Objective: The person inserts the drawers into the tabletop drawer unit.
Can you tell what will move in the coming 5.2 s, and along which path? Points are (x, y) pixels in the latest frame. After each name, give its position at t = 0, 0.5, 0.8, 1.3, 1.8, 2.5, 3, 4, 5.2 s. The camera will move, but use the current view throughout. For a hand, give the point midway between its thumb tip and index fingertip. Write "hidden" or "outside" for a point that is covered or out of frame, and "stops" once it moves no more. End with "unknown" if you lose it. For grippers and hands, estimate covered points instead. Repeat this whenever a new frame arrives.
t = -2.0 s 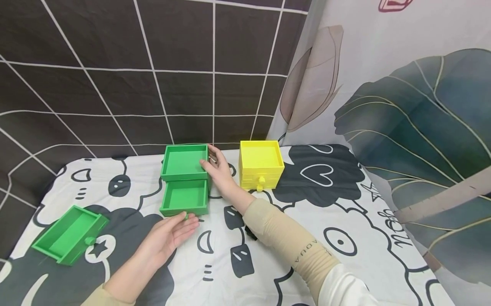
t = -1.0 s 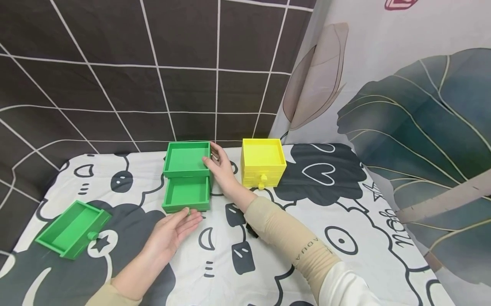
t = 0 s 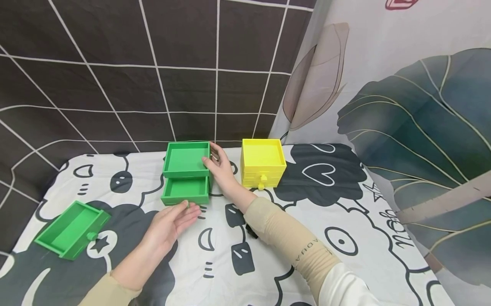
left hand: (193, 204) (195, 192) (195, 185) (195, 182) (196, 182) (194, 184) (190, 197) (168, 218) (128, 228)

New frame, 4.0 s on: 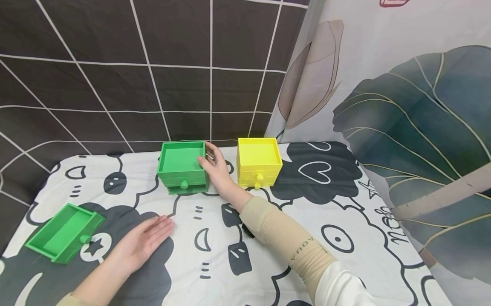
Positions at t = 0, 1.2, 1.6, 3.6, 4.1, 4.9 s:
green plastic drawer with knob: (65, 233) (65, 233) (65, 233) hidden hidden (102, 223)
left hand: (163, 219) (122, 230) (108, 231) unknown

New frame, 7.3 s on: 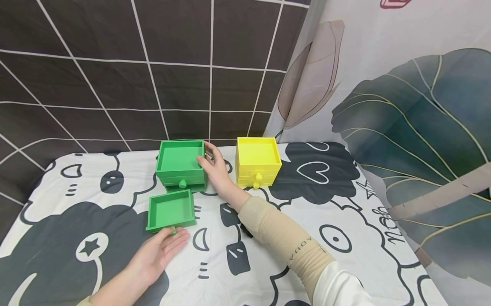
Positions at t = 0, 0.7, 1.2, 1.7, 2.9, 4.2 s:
green plastic drawer with knob: (171, 211) (185, 205) (185, 203) (183, 200) (184, 190) (184, 189)
left hand: (179, 229) (192, 224) (192, 221) (191, 216) (192, 189) (179, 197)

